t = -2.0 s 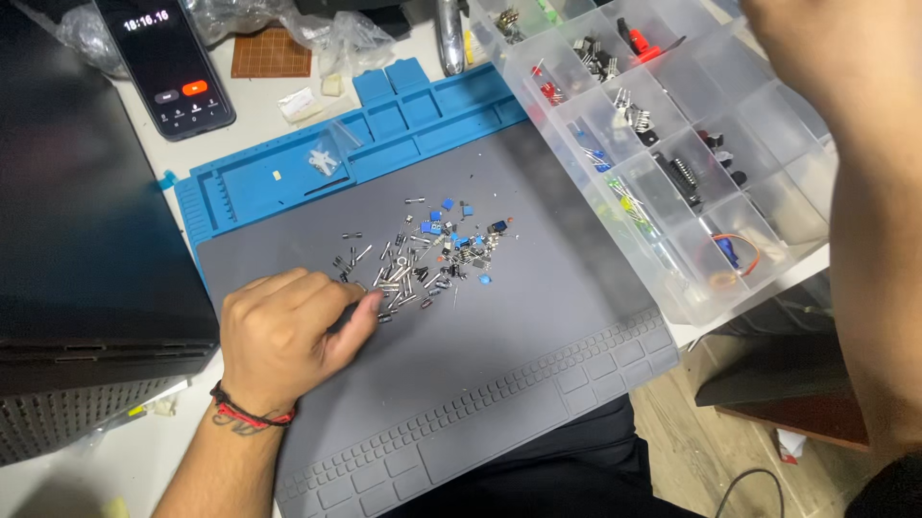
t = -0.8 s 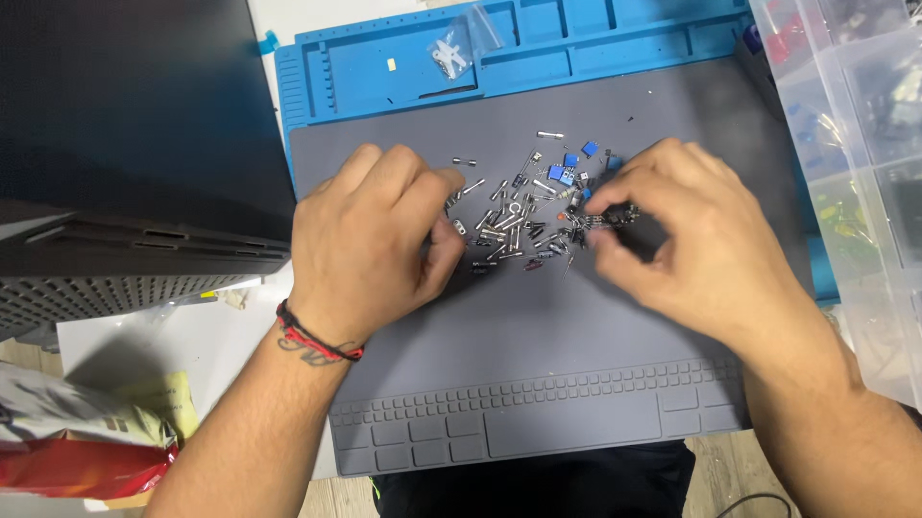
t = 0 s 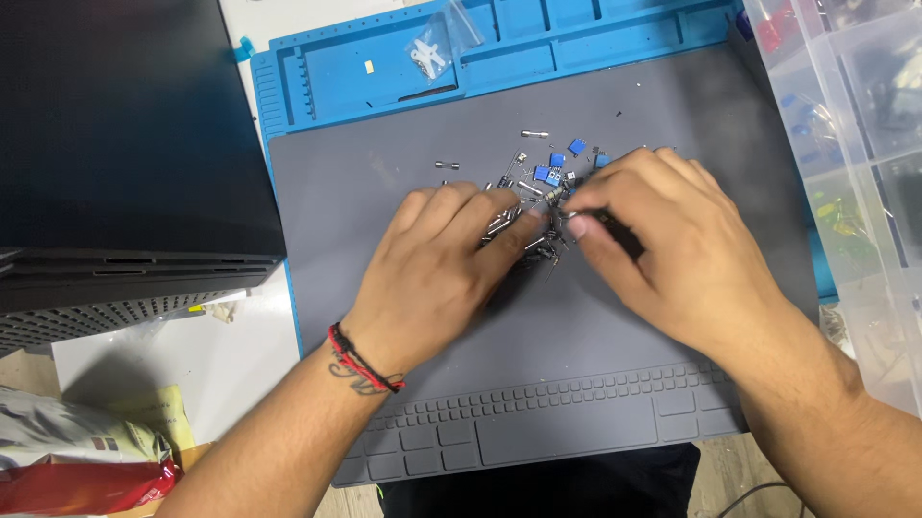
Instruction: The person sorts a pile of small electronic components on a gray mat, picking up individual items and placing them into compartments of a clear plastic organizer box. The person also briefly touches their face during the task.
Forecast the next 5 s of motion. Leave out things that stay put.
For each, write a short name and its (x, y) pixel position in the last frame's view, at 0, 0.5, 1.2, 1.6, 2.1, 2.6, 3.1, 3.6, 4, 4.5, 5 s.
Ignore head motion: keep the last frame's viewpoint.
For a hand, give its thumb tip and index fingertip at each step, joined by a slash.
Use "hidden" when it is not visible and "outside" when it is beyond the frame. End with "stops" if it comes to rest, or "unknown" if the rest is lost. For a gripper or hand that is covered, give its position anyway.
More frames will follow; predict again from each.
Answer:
small black plastic component: hidden hidden hidden (395, 153) (387, 146) (383, 168) (379, 186) (377, 202) stops
left hand: (515, 248)/(535, 223) (514, 241)/(510, 238) (456, 201)/(451, 179) (406, 168)/(398, 137) (398, 162)/(390, 132) (412, 177)/(406, 174) (404, 208)/(396, 199) (451, 302)/(438, 274) (437, 279)/(420, 290) (443, 286)/(422, 273) (438, 286)/(433, 275)
right hand: (582, 229)/(575, 215) (591, 218)/(595, 208) (572, 226)/(554, 223) (566, 234)/(552, 227) (544, 256)/(530, 250) (533, 249)/(537, 235) (535, 254)/(543, 251) (576, 211)/(576, 203) (563, 232)/(567, 220) (540, 281)/(540, 271) (495, 319)/(500, 294)

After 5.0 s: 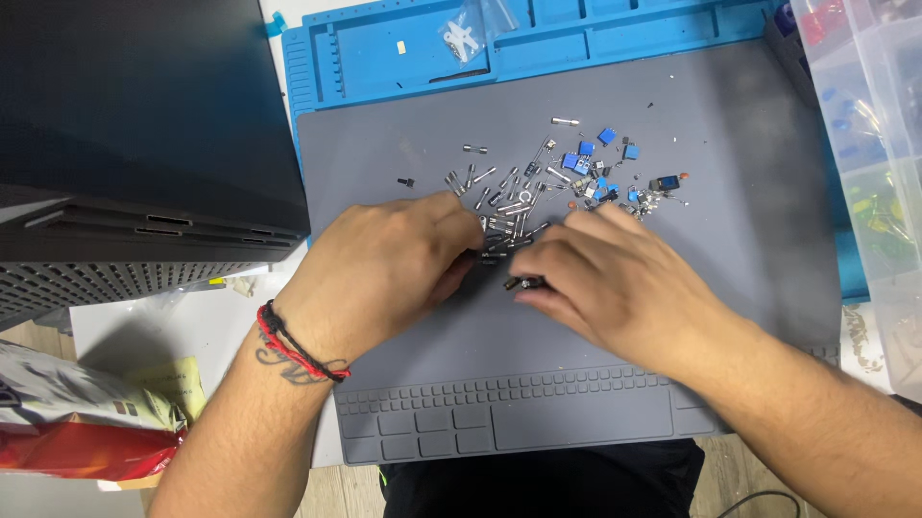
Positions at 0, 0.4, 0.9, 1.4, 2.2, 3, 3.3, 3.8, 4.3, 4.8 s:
left hand: (464, 269)/(460, 258) (455, 273)/(449, 272) (483, 285)/(474, 309) (539, 252)/(506, 250) (559, 270)/(553, 266) (558, 274)/(565, 266) (554, 267)/(557, 257) (565, 271)/(549, 264) (557, 272)/(562, 266) (554, 275)/(555, 267)
right hand: (520, 305)/(528, 279) (529, 305)/(524, 268) (564, 272)/(562, 251) (574, 255)/(574, 246) (554, 272)/(576, 251) (578, 259)/(587, 260) (574, 263)/(584, 267) (580, 260)/(582, 265) (584, 256)/(589, 256) (570, 266)/(573, 264)

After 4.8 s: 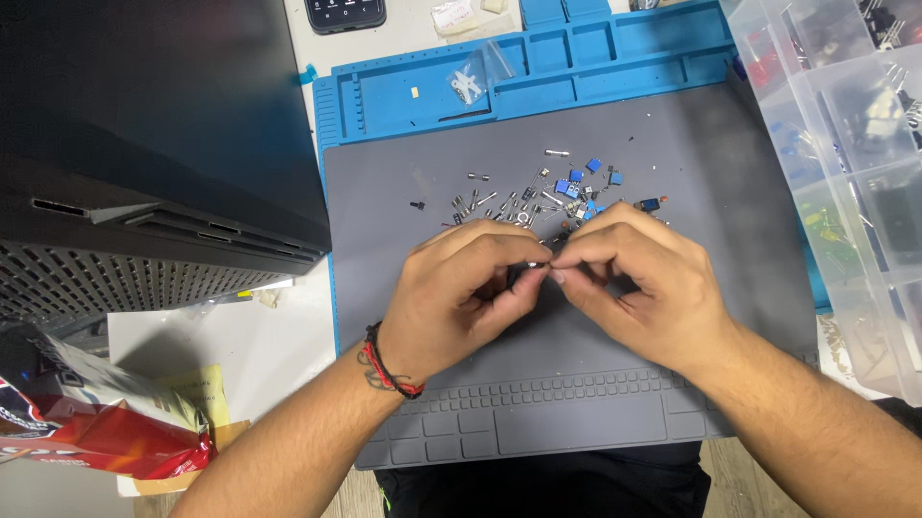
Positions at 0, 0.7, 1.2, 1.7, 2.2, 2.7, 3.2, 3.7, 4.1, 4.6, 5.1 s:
small black capacitor with wire leads: (537, 265) (542, 268) (538, 264) (542, 258) (541, 259) (557, 260) (538, 259) hidden hidden hidden (539, 273)

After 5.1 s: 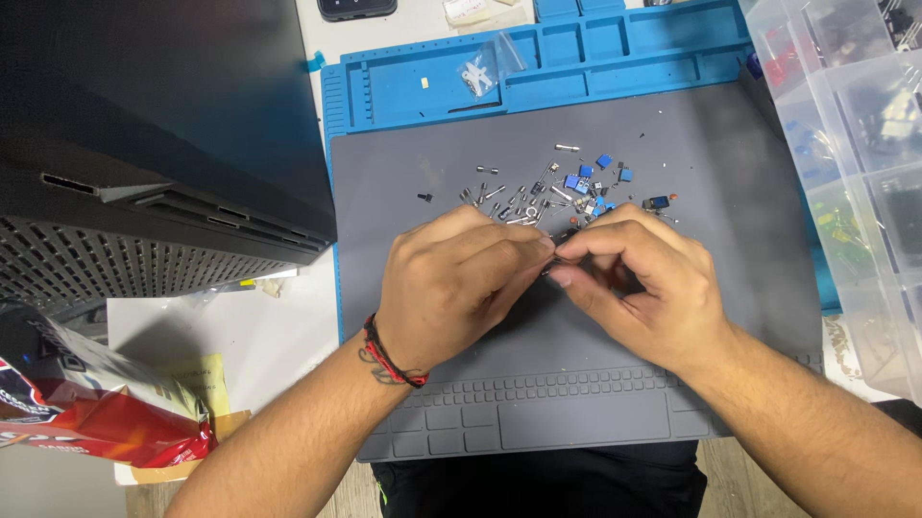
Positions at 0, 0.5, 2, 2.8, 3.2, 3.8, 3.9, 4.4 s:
small black capacitor with wire leads: (550, 266) hidden (569, 262) hidden hidden (577, 286) (611, 324) outside
left hand: (547, 260)/(544, 262) (536, 260)/(561, 263) (551, 268)/(559, 267) (555, 273)/(566, 268) (551, 264)/(564, 263) (562, 287)/(556, 251) (565, 292)/(556, 250) (556, 276)/(544, 260)
right hand: (557, 276)/(567, 261) (572, 264)/(581, 260) (569, 277)/(578, 263) (573, 265)/(585, 262) (575, 263)/(582, 257) (606, 317)/(607, 312) (643, 360)/(639, 340) outside

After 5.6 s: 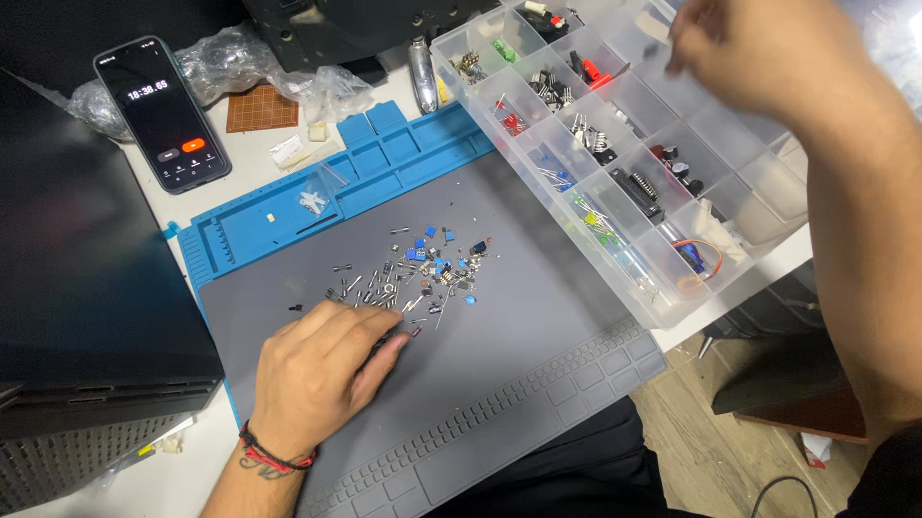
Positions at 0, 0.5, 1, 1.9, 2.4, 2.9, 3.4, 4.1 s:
small dark capacitor: hidden hidden (382, 342) (386, 344) (387, 348) hidden hidden (390, 309)
left hand: (403, 339)/(395, 326) (344, 328)/(372, 307) (321, 329)/(322, 332) (388, 370)/(355, 357) (370, 360)/(352, 360) (370, 350)/(352, 363) (365, 349)/(347, 354) (394, 347)/(382, 339)
right hand: (698, 53)/(677, 77) (724, 50)/(732, 43) (401, 344)/(393, 339) (402, 346)/(397, 331) (401, 358)/(399, 350) (392, 360)/(388, 354) (391, 359)/(389, 353) (401, 309)/(402, 300)

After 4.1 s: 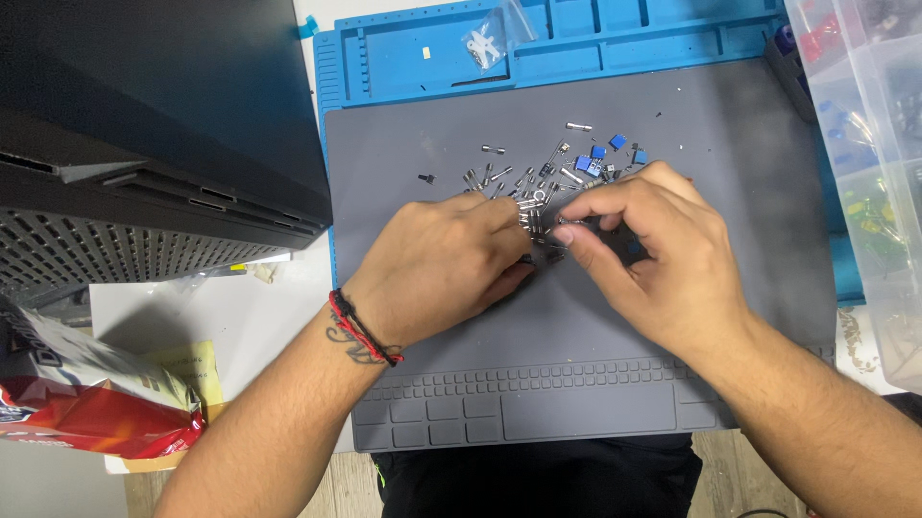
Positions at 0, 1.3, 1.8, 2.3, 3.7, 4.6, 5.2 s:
small dark capacitor: hidden hidden hidden hidden (545, 250) (567, 242) (568, 233)
left hand: (528, 271)/(517, 257) (527, 276)/(525, 271) (514, 263)/(525, 274) (524, 262)/(508, 275) (559, 269)/(555, 246) (529, 234)/(550, 244) (511, 257)/(502, 253)
right hand: (563, 234)/(572, 224) outside unknown

